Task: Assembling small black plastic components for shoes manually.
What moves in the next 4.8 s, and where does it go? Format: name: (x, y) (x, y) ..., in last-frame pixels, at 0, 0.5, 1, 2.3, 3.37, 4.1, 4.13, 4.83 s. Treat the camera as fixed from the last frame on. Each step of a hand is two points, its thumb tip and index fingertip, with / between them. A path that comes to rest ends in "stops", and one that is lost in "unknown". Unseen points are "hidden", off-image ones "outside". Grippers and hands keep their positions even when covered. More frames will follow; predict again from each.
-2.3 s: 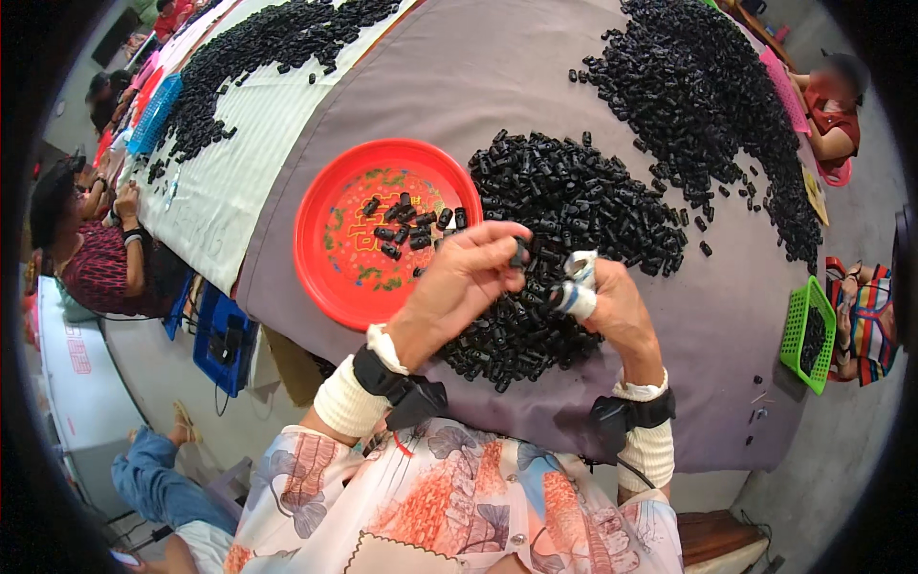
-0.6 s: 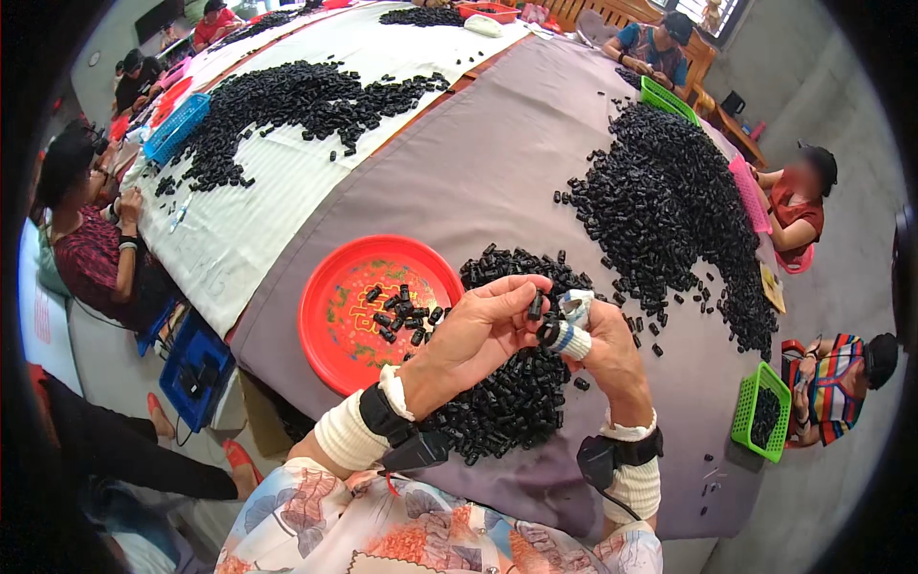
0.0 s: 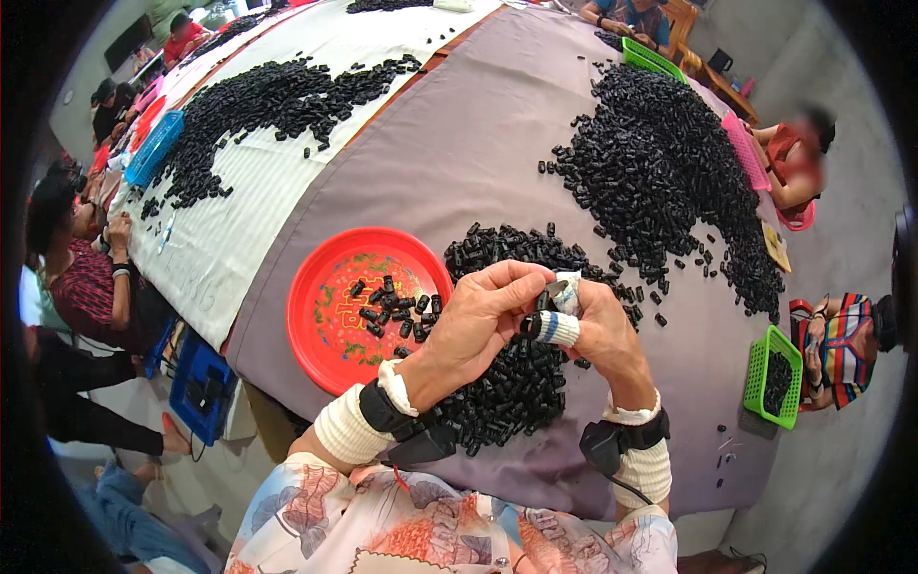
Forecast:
small metal trimming blade: (558, 288) (560, 300) (559, 310) (581, 325) (576, 319) (562, 324) (561, 324) (548, 330)
small black plastic piece: (544, 300) (546, 312) (545, 321) (569, 335) (559, 327) (546, 328) (546, 328) (536, 339)
left hand: (530, 276)/(546, 277) (536, 293)/(552, 288) (540, 300)/(552, 296) (563, 313)/(577, 312) (554, 320)/(565, 309) (538, 310)/(553, 308) (539, 311)/(553, 309) (535, 317)/(546, 313)
right hand: (528, 321)/(541, 313) (529, 335)/(540, 321) (527, 343)/(535, 328) (551, 354)/(565, 348) (542, 349)/(555, 343) (532, 349)/(548, 349) (532, 349)/(548, 350) (524, 355)/(540, 355)

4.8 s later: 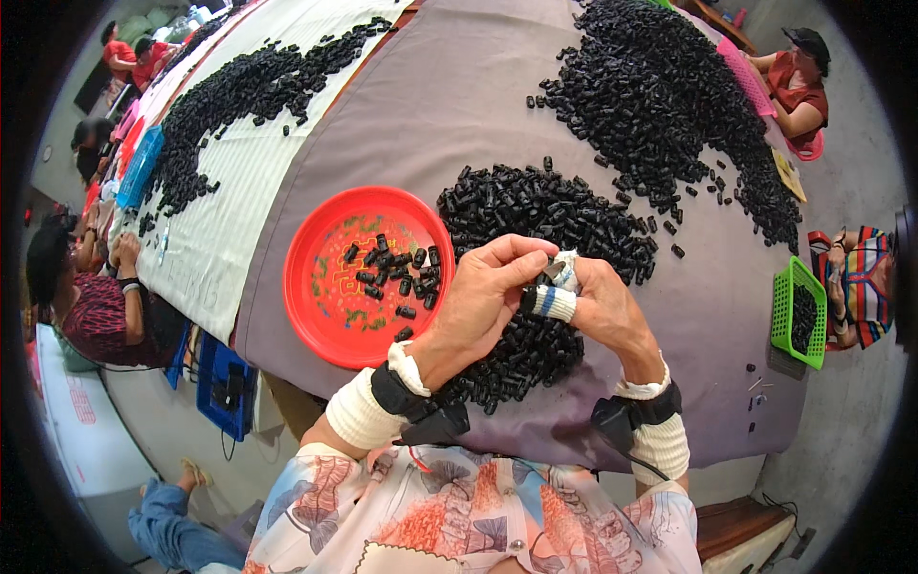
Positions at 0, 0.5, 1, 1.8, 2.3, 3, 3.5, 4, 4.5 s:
small metal trimming blade: (555, 268) (593, 262) (583, 277) (589, 267) (589, 274) (588, 281) (575, 278) (565, 282) (575, 273)
left hand: (537, 254)/(550, 249) (448, 266)/(451, 257) (516, 316)/(510, 303) (536, 290)/(537, 277) (541, 291)/(549, 271) (544, 277)/(557, 260) stops
right hand: (531, 298)/(550, 297) (576, 280)/(582, 294) (569, 296)/(575, 306) (565, 285)/(569, 288) (560, 294)/(563, 294) (555, 301)/(561, 297) (544, 310)/(561, 302) (538, 316)/(551, 301) (541, 307)/(556, 289)

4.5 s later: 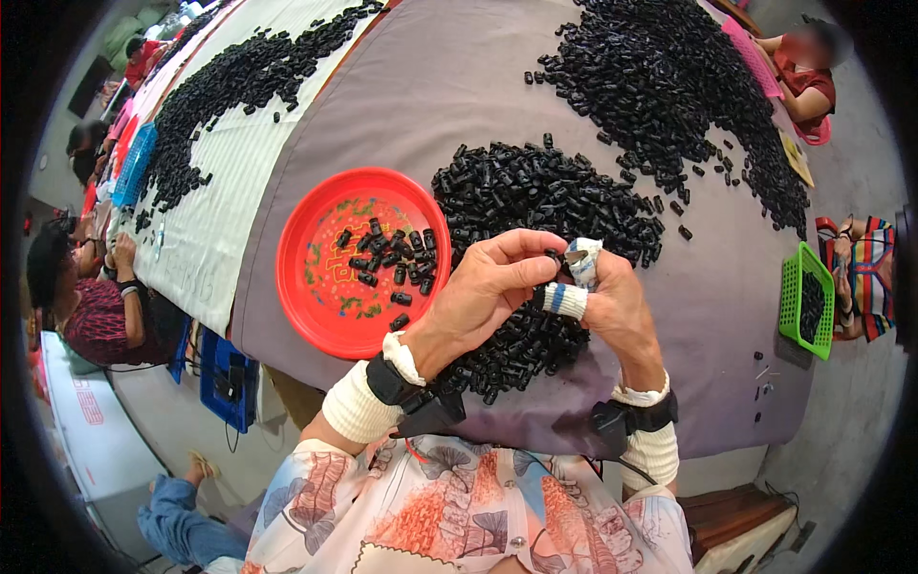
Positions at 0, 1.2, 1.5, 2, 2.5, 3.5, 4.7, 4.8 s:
small metal trimming blade: (575, 257) (573, 252) (558, 256) (539, 260) (540, 267) (549, 265) stops
small black plastic piece: (556, 263) (541, 268) (524, 261) (526, 272) (528, 279) (535, 276) stops
left hand: (544, 257)/(559, 243) (531, 248)/(551, 241) (509, 250)/(529, 237) (513, 257)/(529, 241) (518, 262)/(532, 248) (522, 259)/(539, 249) stops
right hand: (539, 294)/(555, 275) (534, 288)/(551, 273) (523, 296)/(541, 274) (514, 301)/(539, 285) (515, 302)/(529, 290) (519, 303)/(536, 288) stops

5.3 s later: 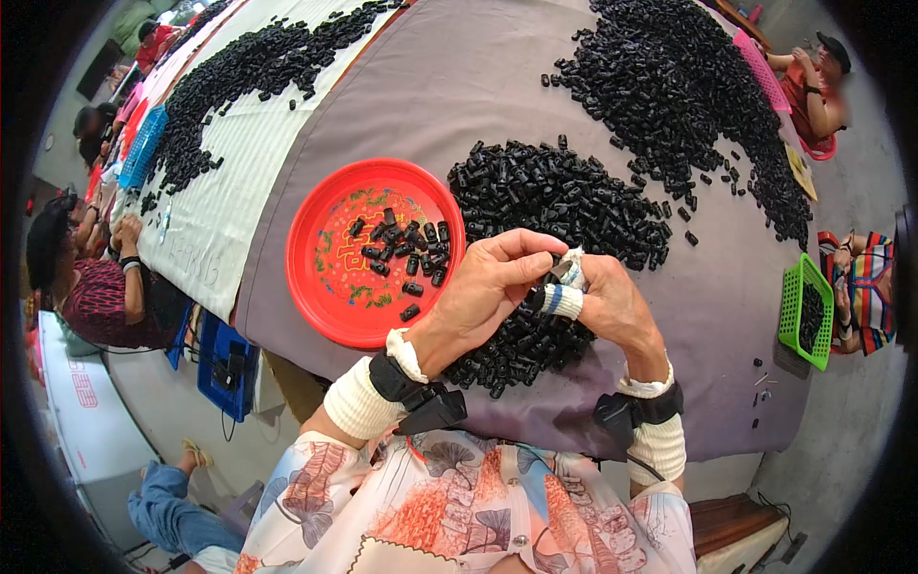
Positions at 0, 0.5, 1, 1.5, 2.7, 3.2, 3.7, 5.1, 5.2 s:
small metal trimming blade: (564, 268) (562, 264) (581, 259) (559, 250) (548, 266) (547, 263) (549, 268) (585, 252) (580, 246)
small black plastic piece: (552, 271) (552, 272) (562, 264) (538, 259) (535, 275) (534, 274) (536, 277) hidden hidden
left hand: (544, 256)/(558, 246) (540, 256)/(554, 245) (557, 267)/(565, 252) (523, 249)/(541, 241) (528, 260)/(542, 253) (525, 258)/(540, 248) (529, 258)/(543, 249) (528, 290)/(523, 273) (537, 289)/(533, 269)
right hand: (535, 301)/(549, 291) (533, 297)/(546, 282) (542, 290)/(555, 280) (524, 279)/(541, 276) (522, 301)/(531, 289) (519, 300)/(533, 286) (523, 298)/(537, 290) (570, 274)/(567, 268) (563, 270)/(560, 258)

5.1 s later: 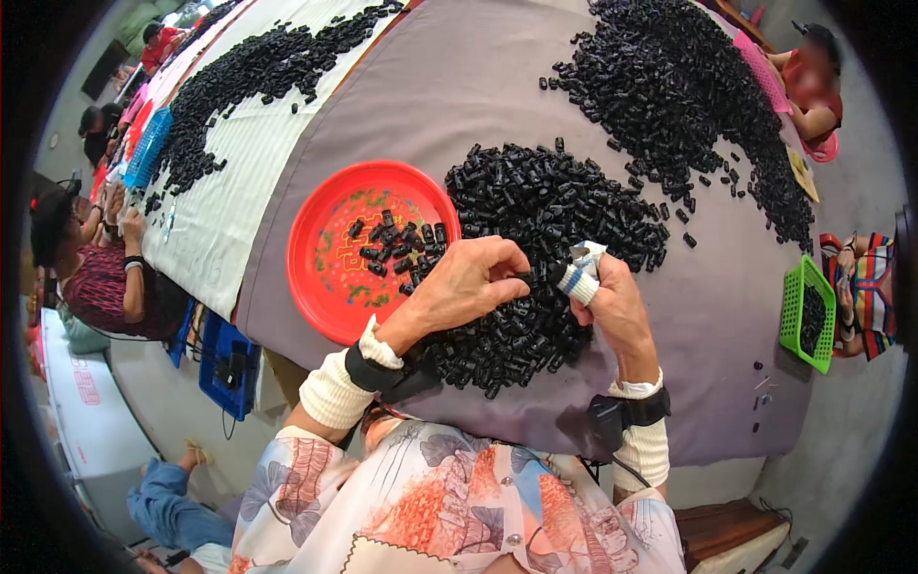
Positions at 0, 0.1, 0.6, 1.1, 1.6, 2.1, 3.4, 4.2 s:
small metal trimming blade: (579, 253) (573, 246) (576, 238) (571, 232) (558, 246) (548, 247) (560, 250) (565, 245)
small black plastic piece: (526, 280) (539, 278) (540, 266) (533, 239) (529, 249) (532, 258) (535, 254) (538, 251)
left hand: (522, 290)/(517, 273) (530, 289)/(526, 269) (535, 274)/(534, 257) (527, 244)/(532, 221) (515, 239)/(536, 223) (521, 244)/(542, 230) (517, 237)/(536, 231) (520, 234)/(538, 231)
right hand: (564, 274)/(561, 269) (557, 270)/(554, 259) (544, 263)/(553, 257) (538, 252)/(546, 251) (528, 279)/(545, 268) (521, 284)/(537, 268) (527, 287)/(542, 271) (531, 269)/(542, 270)

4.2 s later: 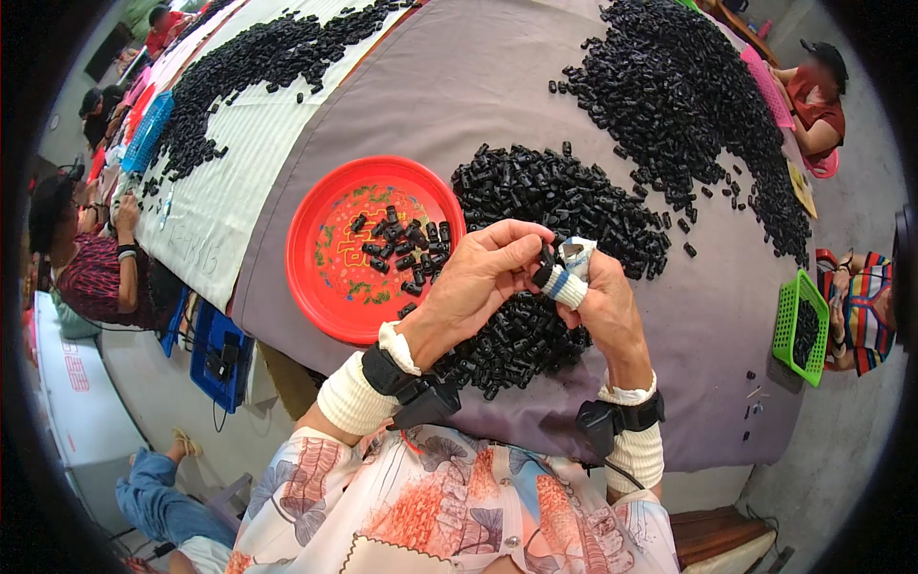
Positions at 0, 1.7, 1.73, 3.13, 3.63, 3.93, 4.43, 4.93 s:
small metal trimming blade: (572, 251) (560, 257) (560, 257) (611, 256) (605, 269) (583, 253) (570, 242) (568, 240)
small black plastic piece: hidden hidden hidden hidden (546, 280) (542, 273) (550, 249) (539, 237)
left hand: (530, 238)/(546, 236) (536, 237)/(553, 245) (536, 237)/(554, 245) (540, 306)/(537, 288) (535, 285)/(536, 270) (531, 282)/(527, 265) (535, 246)/(546, 237) (522, 223)/(543, 215)
right hand: (538, 273)/(547, 275) (530, 294)/(547, 275) (530, 294)/(548, 274) (600, 267)/(604, 290) (596, 286)/(597, 297) (569, 272)/(565, 270) (550, 259)/(549, 266) (536, 267)/(551, 262)

